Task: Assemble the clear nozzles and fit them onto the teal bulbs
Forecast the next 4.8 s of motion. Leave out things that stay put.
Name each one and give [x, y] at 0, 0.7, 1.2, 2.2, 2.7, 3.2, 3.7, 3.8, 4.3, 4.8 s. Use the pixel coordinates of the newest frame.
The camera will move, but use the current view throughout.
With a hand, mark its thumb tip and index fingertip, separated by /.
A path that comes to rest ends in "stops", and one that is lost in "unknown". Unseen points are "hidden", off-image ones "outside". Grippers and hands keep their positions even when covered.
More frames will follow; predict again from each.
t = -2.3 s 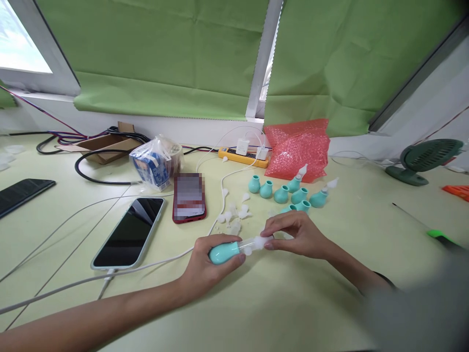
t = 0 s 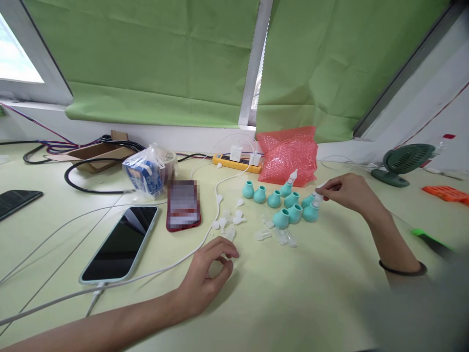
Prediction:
clear plastic nozzle: [229, 234] [229, 234] [238, 240] [236, 272] [236, 272] [236, 264] [229, 250] stops
left hand: [229, 262]/[242, 262] [232, 266]/[241, 273] [230, 263]/[234, 249] [236, 280]/[241, 271] [236, 282]/[241, 271] [235, 272]/[236, 263] [235, 253]/[233, 245] stops
right hand: [318, 192]/[322, 197] [244, 242]/[232, 233] [244, 245]/[240, 241] [232, 237]/[228, 230] [234, 234]/[229, 229] [243, 234]/[237, 236] [241, 249]/[236, 248] [240, 251]/[235, 249] stops

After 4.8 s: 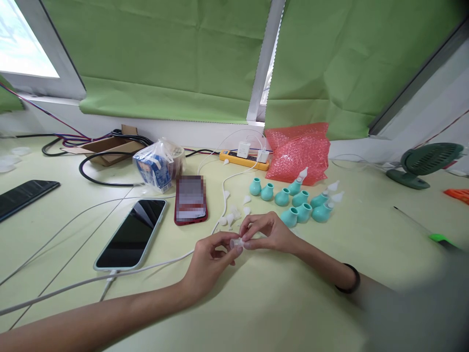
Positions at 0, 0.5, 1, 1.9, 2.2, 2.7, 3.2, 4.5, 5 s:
teal bulb: [289, 217] [289, 217] [289, 217] [289, 217] [289, 217] [289, 218] [272, 259] [253, 259] [253, 259]
left hand: [241, 247]/[241, 240] [240, 248]/[242, 240] [243, 250]/[244, 243] [243, 250]/[243, 239] [244, 252]/[240, 250] [239, 250]/[243, 237] [241, 243]/[242, 235] [237, 238]/[239, 229] [238, 239]/[240, 230]
right hand: [246, 249]/[241, 242] [244, 245]/[239, 245] [243, 245]/[241, 245] [244, 243]/[240, 238] [254, 236]/[249, 220] [296, 214]/[297, 218] [282, 266]/[274, 263] unknown

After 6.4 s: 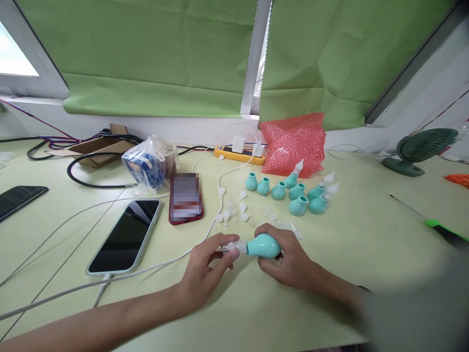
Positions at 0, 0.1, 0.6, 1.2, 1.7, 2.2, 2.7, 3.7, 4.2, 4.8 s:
teal bulb: [265, 246] [265, 245] [261, 253] [262, 257] [220, 257] [219, 255] [224, 259] [224, 264] [221, 266] [267, 162]
clear plastic nozzle: [236, 248] [236, 247] [235, 252] [239, 261] [225, 235] [234, 243] [240, 252] [239, 256] [236, 257] [278, 148]
white cone tip: [245, 217] [245, 217] [245, 217] [245, 217] [245, 217] [247, 221] [251, 244] [250, 251] [245, 250] [283, 140]
left hand: [234, 251]/[240, 241] [236, 255]/[241, 243] [238, 257]/[243, 251] [242, 268]/[248, 252] [220, 239]/[230, 243] [237, 252]/[236, 243] [247, 264]/[247, 247] [245, 267]/[248, 256] [241, 271]/[244, 250] [231, 256]/[241, 241]
right hand: [264, 257]/[259, 245] [263, 257]/[260, 247] [253, 261]/[253, 255] [252, 286]/[258, 269] [260, 231]/[262, 212] [247, 226]/[245, 218] [256, 255]/[245, 244] [253, 263]/[253, 255] [247, 255]/[237, 245] [282, 132]/[284, 143]

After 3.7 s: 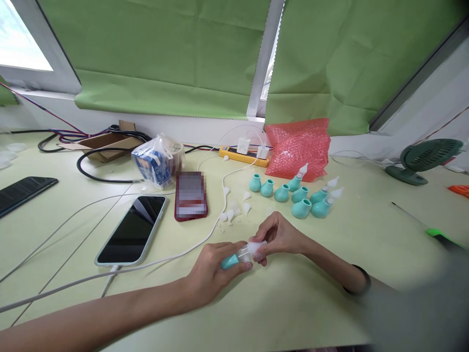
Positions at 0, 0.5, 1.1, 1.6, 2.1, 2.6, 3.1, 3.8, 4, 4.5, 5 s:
teal bulb: [229, 261] [227, 263] [275, 164] [275, 180] stops
clear plastic nozzle: [244, 254] [242, 255] [286, 151] [280, 170] stops
white cone tip: [256, 249] [252, 248] [291, 143] [283, 164] stops
clear plastic nozzle: [235, 210] [235, 210] [235, 210] [235, 210] [237, 218] [240, 226] [242, 234] [241, 239] stops
white cone tip: [230, 214] [230, 214] [230, 214] [230, 214] [230, 214] [239, 224] [241, 221] [248, 223] stops
left hand: [251, 265]/[253, 254] [247, 268]/[250, 248] [237, 254]/[247, 239] [236, 259]/[250, 254] [238, 267]/[251, 267] [238, 266]/[247, 266] [232, 262]/[238, 258] [239, 263]/[246, 251] [233, 253]/[243, 246] [232, 245]/[240, 247] [230, 245]/[235, 245]
right hand: [258, 261]/[258, 254] [254, 252]/[243, 243] [291, 135]/[292, 146] [280, 160]/[284, 167] [237, 210]/[233, 190] [238, 233]/[232, 220] [251, 234]/[239, 233] [250, 248]/[242, 242] [250, 243]/[240, 238] [248, 245]/[241, 236] [245, 249]/[239, 236]

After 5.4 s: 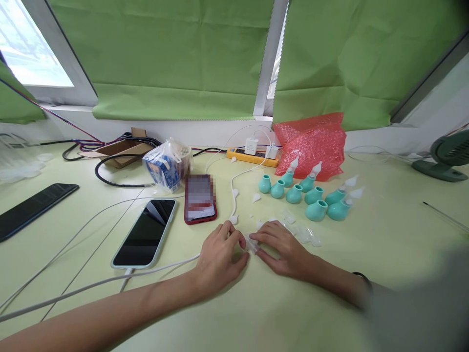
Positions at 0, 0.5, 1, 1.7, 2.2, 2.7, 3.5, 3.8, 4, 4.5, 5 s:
left hand: [245, 252]/[243, 246] [247, 251]/[240, 248] [247, 246]/[244, 248] [250, 250]/[252, 251] [248, 247]/[251, 247] [249, 248]/[256, 244] stops
right hand: [259, 248]/[251, 241] [265, 246]/[257, 250] [260, 247]/[257, 243] [261, 259]/[255, 250] [259, 258]/[254, 253] [258, 257]/[253, 251] [259, 256]/[254, 252] [259, 256]/[253, 251] [259, 256]/[252, 250] [259, 256]/[253, 248] [259, 256]/[252, 244]

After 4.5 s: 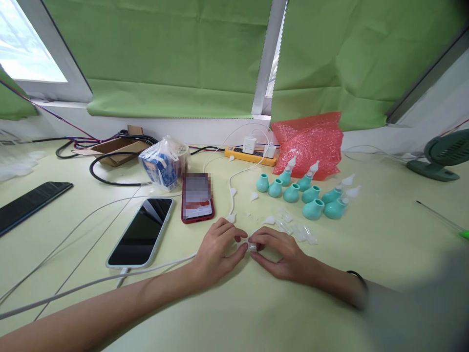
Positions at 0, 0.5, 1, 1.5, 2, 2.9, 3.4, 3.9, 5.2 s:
teal bulb: [275, 189] [275, 189] [275, 189] [275, 189] [275, 189] [275, 189] [275, 189] [275, 189] [249, 264]
left hand: [247, 244]/[248, 242] [240, 249]/[251, 243] [240, 254]/[250, 246] [240, 247]/[250, 239] [222, 258]/[221, 264] [256, 260]/[256, 247] [256, 260]/[254, 250] [256, 261]/[248, 251] [251, 251]/[255, 232]
right hand: [256, 255]/[250, 247] [256, 255]/[249, 243] [256, 253]/[247, 241] [256, 252]/[248, 243] [255, 253]/[246, 246] [260, 259]/[261, 260] [259, 260]/[256, 258] [274, 189]/[280, 173] [253, 248]/[250, 232]

